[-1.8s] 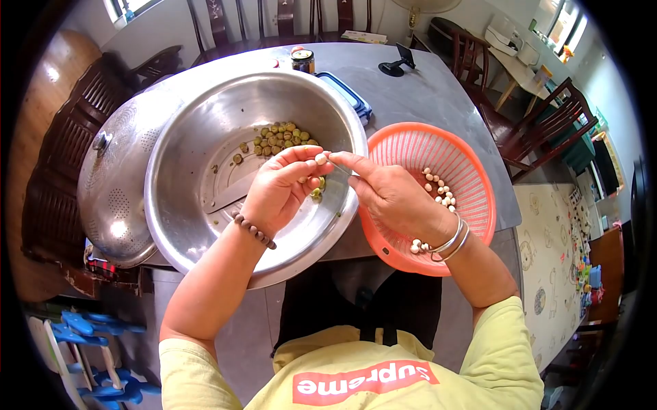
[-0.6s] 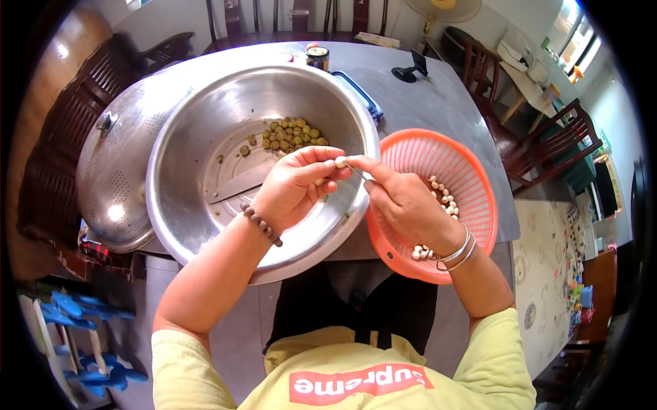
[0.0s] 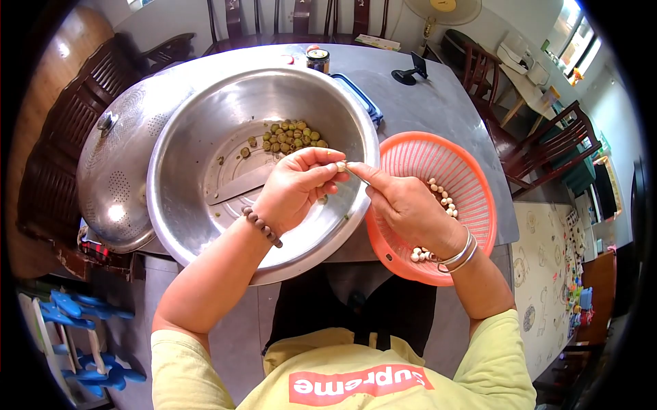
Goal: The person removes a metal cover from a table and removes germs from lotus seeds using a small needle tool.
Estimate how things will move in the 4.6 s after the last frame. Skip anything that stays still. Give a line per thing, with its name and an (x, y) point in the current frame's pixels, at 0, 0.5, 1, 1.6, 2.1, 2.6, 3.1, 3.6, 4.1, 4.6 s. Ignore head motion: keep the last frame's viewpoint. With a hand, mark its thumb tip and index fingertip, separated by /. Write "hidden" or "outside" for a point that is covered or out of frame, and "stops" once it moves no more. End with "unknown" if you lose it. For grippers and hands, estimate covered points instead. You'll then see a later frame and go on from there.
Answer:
needle tool with wooden handle: (368, 183) (366, 184) (368, 182) (370, 179) (369, 182) (367, 180) (369, 181) (405, 185) stops
peeled white lotus seed: (341, 166) (343, 166) (349, 171) (345, 157) (349, 161) (351, 164) (351, 162) (385, 171) (390, 204) (403, 206)
green lotus germ: hidden hidden hidden hidden hidden (342, 152) (337, 154) (329, 154) hidden hidden
left hand: (332, 165)/(341, 156) (334, 163)/(342, 155) (341, 168)/(348, 162) (338, 158)/(349, 149) (343, 164)/(353, 156) (345, 165)/(355, 158) (326, 144)/(343, 147) (320, 146)/(331, 149) (319, 148)/(325, 147) (313, 150)/(313, 139)
right hand: (370, 191)/(356, 164) (371, 194)/(355, 166) (371, 197)/(357, 171) (376, 191)/(354, 166) (375, 192)/(357, 170) (369, 185)/(361, 171) (371, 186)/(361, 170) (406, 190)/(395, 175) (407, 209)/(393, 196) (409, 190)/(393, 169)

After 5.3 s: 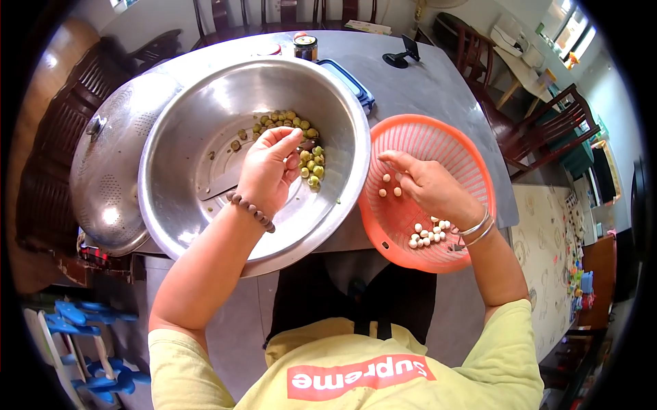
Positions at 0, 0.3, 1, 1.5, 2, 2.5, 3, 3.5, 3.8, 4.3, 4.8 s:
needle tool with wooden handle: (398, 171) (395, 169) (363, 166) (352, 164) (346, 156) (350, 150) (352, 158) stops
peeled white lotus seed: hidden (290, 158) (297, 140) (320, 140) (317, 146) (316, 136) (320, 140) (318, 139) (321, 141) stops
peeled white lotus seed: hidden hidden (297, 168) (302, 168) (304, 163) (301, 155) (303, 158) (305, 162) (305, 166) stops
left hand: (299, 135)/(292, 132) (295, 133)/(290, 132) (288, 126)/(306, 137) (308, 135)/(323, 124) (307, 142)/(314, 133) (304, 135)/(316, 122) (312, 144)/(319, 128) (306, 139)/(317, 131) (308, 138)/(318, 139) (310, 138)/(315, 144) (311, 141)/(315, 145)
right hand: (409, 179)/(389, 158) (402, 178)/(383, 155) (368, 175)/(349, 148) (359, 175)/(340, 146) (351, 159)/(336, 144) (351, 157)/(335, 134) (356, 165)/(340, 141) (354, 166)/(337, 142) stops

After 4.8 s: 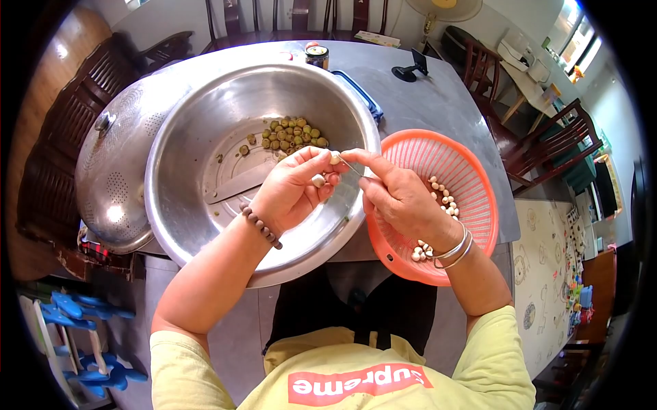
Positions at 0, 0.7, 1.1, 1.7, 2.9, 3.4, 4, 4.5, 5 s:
needle tool with wooden handle: (359, 175) (360, 175) (360, 177) (364, 172) (364, 182) (370, 184) (365, 186) (373, 181) (373, 187)
peeled white lotus seed: (335, 157) (334, 155) (334, 157) (332, 156) (339, 161) (344, 163) (342, 167) (347, 158) (350, 166)
left hand: (324, 153)/(326, 157) (324, 148)/(330, 152) (322, 152)/(328, 152) (322, 154)/(334, 147) (333, 162)/(338, 153) (342, 168)/(346, 161) (339, 174)/(342, 167) (337, 156)/(347, 148) (346, 167)/(353, 161)
right hand: (364, 184)/(349, 159) (364, 181)/(349, 157) (364, 182)/(349, 156) (368, 180)/(354, 156) (371, 189)/(356, 165) (376, 194)/(355, 166) (373, 195)/(351, 169) (379, 190)/(355, 169) (379, 198)/(357, 175)

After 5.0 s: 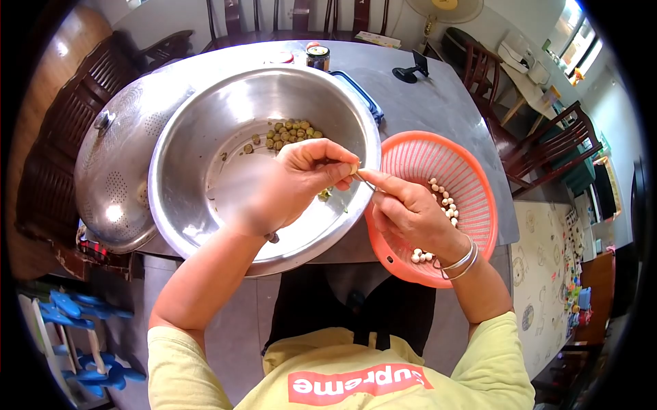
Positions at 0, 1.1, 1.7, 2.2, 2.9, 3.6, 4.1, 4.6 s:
peeled white lotus seed: (352, 168) (343, 149) (345, 152) (353, 155) (352, 159) (347, 148) (351, 149) (353, 151)
left hand: (348, 169)/(355, 163) (329, 147)/(346, 137) (335, 144)/(351, 143) (347, 152)/(358, 155) (347, 158)/(357, 160) (344, 154)/(358, 142) (348, 154)/(364, 143) (349, 156)/(364, 148)
right hand: (380, 200)/(359, 177) (371, 188)/(356, 160) (374, 187)/(359, 155) (375, 194)/(359, 164) (372, 199)/(357, 166) (374, 191)/(360, 155) (381, 195)/(362, 157) (375, 189)/(361, 159)

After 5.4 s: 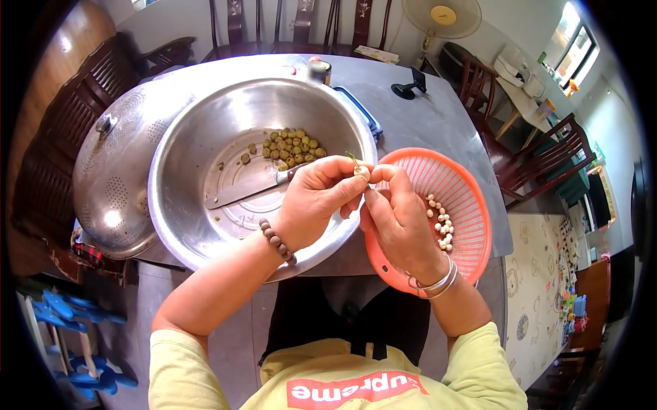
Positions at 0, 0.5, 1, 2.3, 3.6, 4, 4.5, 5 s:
needle tool with wooden handle: (372, 188) (372, 185) (376, 186) (371, 191) (393, 184) (388, 182) hidden hidden
peeled white lotus seed: (362, 173) (364, 173) (368, 175) (361, 177) (364, 174) (368, 183) (397, 217) hidden
left hand: (359, 180)/(369, 173) (341, 155)/(353, 147) (336, 152)/(344, 152) (361, 175)/(363, 175) (357, 166)/(363, 172) (359, 172)/(358, 181) (340, 163)/(344, 166) (340, 172)/(345, 165)
right hand: (369, 194)/(367, 179) (371, 191)/(373, 174) (377, 193)/(381, 174) (372, 196)/(363, 186) (374, 199)/(374, 177) (373, 193)/(376, 179) (405, 213)/(405, 209) (399, 201)/(391, 175)

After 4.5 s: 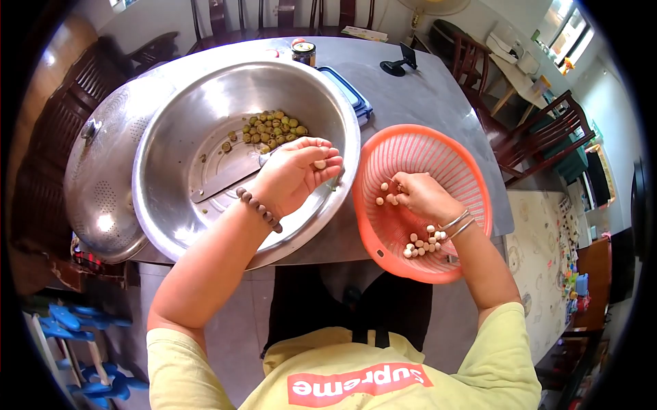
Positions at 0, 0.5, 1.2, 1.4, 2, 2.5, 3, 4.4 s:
peeled white lotus seed: (319, 164) (327, 154) (347, 158) (348, 157) (343, 148) (343, 151) hidden (344, 157)
left hand: (325, 144)/(329, 147) (325, 155)/(329, 146) (340, 152)/(352, 148) (344, 151)/(353, 150) (332, 146)/(345, 147) (331, 146)/(354, 154) unknown
right hand: (399, 194)/(399, 190) (389, 182)/(380, 154) (377, 180)/(361, 150) (375, 177)/(360, 148) (375, 182)/(359, 151) (380, 182)/(354, 153) (378, 182)/(354, 154) (386, 190)/(360, 161)

